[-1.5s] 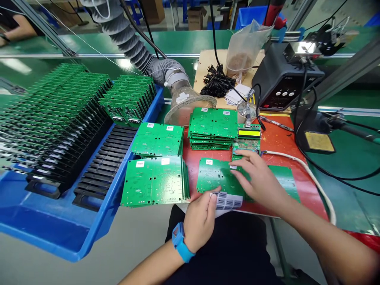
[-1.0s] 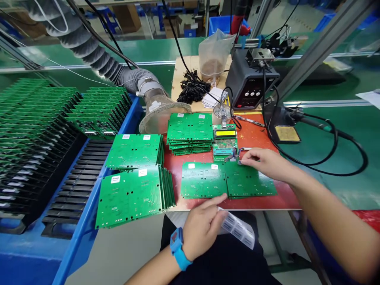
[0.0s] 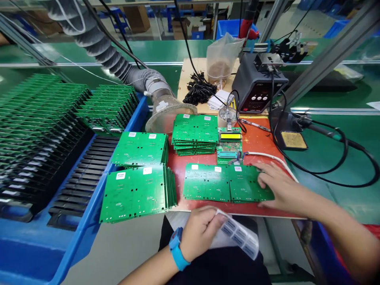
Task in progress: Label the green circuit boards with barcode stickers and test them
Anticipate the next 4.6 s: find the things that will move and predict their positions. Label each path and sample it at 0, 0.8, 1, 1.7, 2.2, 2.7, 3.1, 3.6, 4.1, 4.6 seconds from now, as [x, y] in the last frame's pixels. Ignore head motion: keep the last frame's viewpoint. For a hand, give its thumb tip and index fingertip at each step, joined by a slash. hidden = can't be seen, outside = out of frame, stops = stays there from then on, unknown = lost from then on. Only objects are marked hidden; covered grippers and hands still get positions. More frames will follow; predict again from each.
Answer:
white barcode sticker sheet: [232, 234] [215, 234] [210, 213] [209, 212] [210, 217] [208, 215] [210, 213] [216, 219] [212, 217] [211, 220]
green circuit board: [207, 183] [192, 131] [195, 127] stops
left hand: [223, 215]/[230, 225] [218, 236]/[215, 212] [213, 209]/[210, 201] [202, 196]/[205, 202] [208, 209]/[209, 209] [205, 205]/[209, 204] [203, 206]/[210, 207] [210, 208]/[218, 208] [207, 205]/[212, 208] [205, 206]/[204, 222]
right hand: [266, 201]/[272, 191] [202, 150]/[198, 130] [198, 154]/[196, 133] [217, 203]/[211, 195] [197, 168]/[200, 173] [218, 167]/[211, 163] [208, 198]/[207, 197] [240, 167]/[244, 173] [262, 166]/[254, 162] [260, 187]/[266, 177]

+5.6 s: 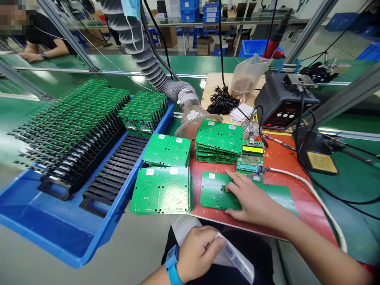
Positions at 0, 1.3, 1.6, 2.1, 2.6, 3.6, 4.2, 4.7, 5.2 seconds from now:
white barcode sticker sheet: [226, 252] [225, 228] [227, 233] [221, 231] [220, 223] [232, 241] [231, 238] [252, 243] [286, 284]
green circuit board: [223, 192] [223, 135] stops
left hand: [225, 237]/[228, 252] [224, 216]/[222, 220] [224, 215]/[219, 223] [222, 222]/[223, 224] [215, 214]/[220, 213] [226, 220]/[217, 236] [228, 217]/[219, 232] [243, 239]/[241, 239] [258, 245]/[262, 233]
right hand: [230, 209]/[229, 194] [233, 219]/[227, 223] [235, 221]/[233, 221] [214, 176]/[214, 178] [236, 178]/[230, 174] [271, 180]/[272, 186] [282, 181]/[276, 177] [281, 266]/[269, 227] outside/[304, 264]

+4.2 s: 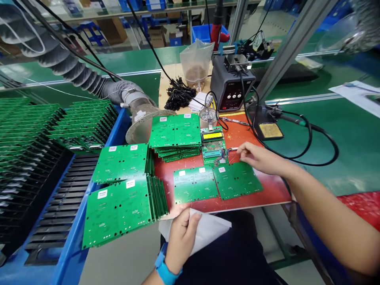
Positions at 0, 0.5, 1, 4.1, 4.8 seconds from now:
white barcode sticker sheet: [204, 230] [219, 228] [251, 252] hidden hidden
green circuit board: [237, 180] [237, 180] [237, 180] [167, 208] hidden
stack of green circuit boards: [123, 211] [123, 211] [123, 211] [122, 218] [133, 218]
left hand: [197, 211]/[193, 228] [212, 226]/[213, 226] [228, 225]/[232, 212] [54, 257]/[92, 219] [108, 230]/[124, 211]
right hand: [241, 159]/[236, 156] [242, 238]/[229, 208] [263, 265]/[256, 231] [165, 234]/[141, 204] [136, 213]/[148, 192]

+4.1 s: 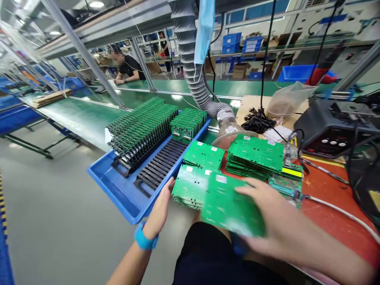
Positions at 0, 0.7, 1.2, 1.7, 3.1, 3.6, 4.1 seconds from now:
stack of green circuit boards: [193, 191] [201, 195] [292, 214] [290, 227] [291, 226] [290, 231] [284, 234]
left hand: [165, 187]/[175, 180] [189, 192]/[195, 187] [272, 235]/[259, 175] [264, 262]/[252, 183] [267, 241]/[255, 185] [274, 258]/[256, 187] [257, 262]/[252, 190]
right hand: [230, 224]/[221, 188] [218, 192]/[217, 185] [312, 244]/[337, 208] [314, 271]/[342, 223] [301, 262]/[333, 217] [309, 271]/[332, 216] [295, 276]/[340, 231]

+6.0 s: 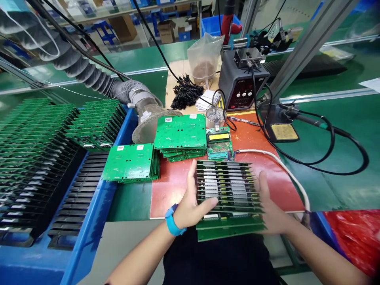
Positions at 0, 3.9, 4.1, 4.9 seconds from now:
stack of green circuit boards: [227, 199] [256, 212] [256, 211] [262, 211]
test probe with white cable: [306, 217] [310, 224] [309, 215] [303, 168]
left hand: [217, 200]/[190, 161] [221, 226]/[210, 181] [236, 269]/[220, 198] [266, 275]/[269, 230]
right hand: [241, 225]/[267, 174] [300, 218]/[308, 212] unknown

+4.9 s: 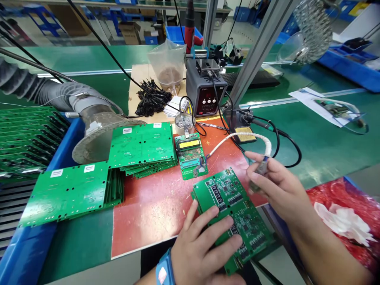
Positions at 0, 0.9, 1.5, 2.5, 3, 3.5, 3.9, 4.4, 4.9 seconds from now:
test probe with white cable: [260, 171] [259, 172] [251, 179] [248, 181] stops
left hand: outside/[241, 240] [243, 283]/[241, 240] [249, 281]/[242, 240] [249, 282]/[241, 240] [249, 283]/[240, 240] outside/[238, 239] outside/[247, 264] outside/[246, 262] outside/[245, 260]
right hand: [248, 172]/[245, 157] [245, 182]/[241, 171] [235, 186]/[232, 175] [234, 185]/[230, 178] stops

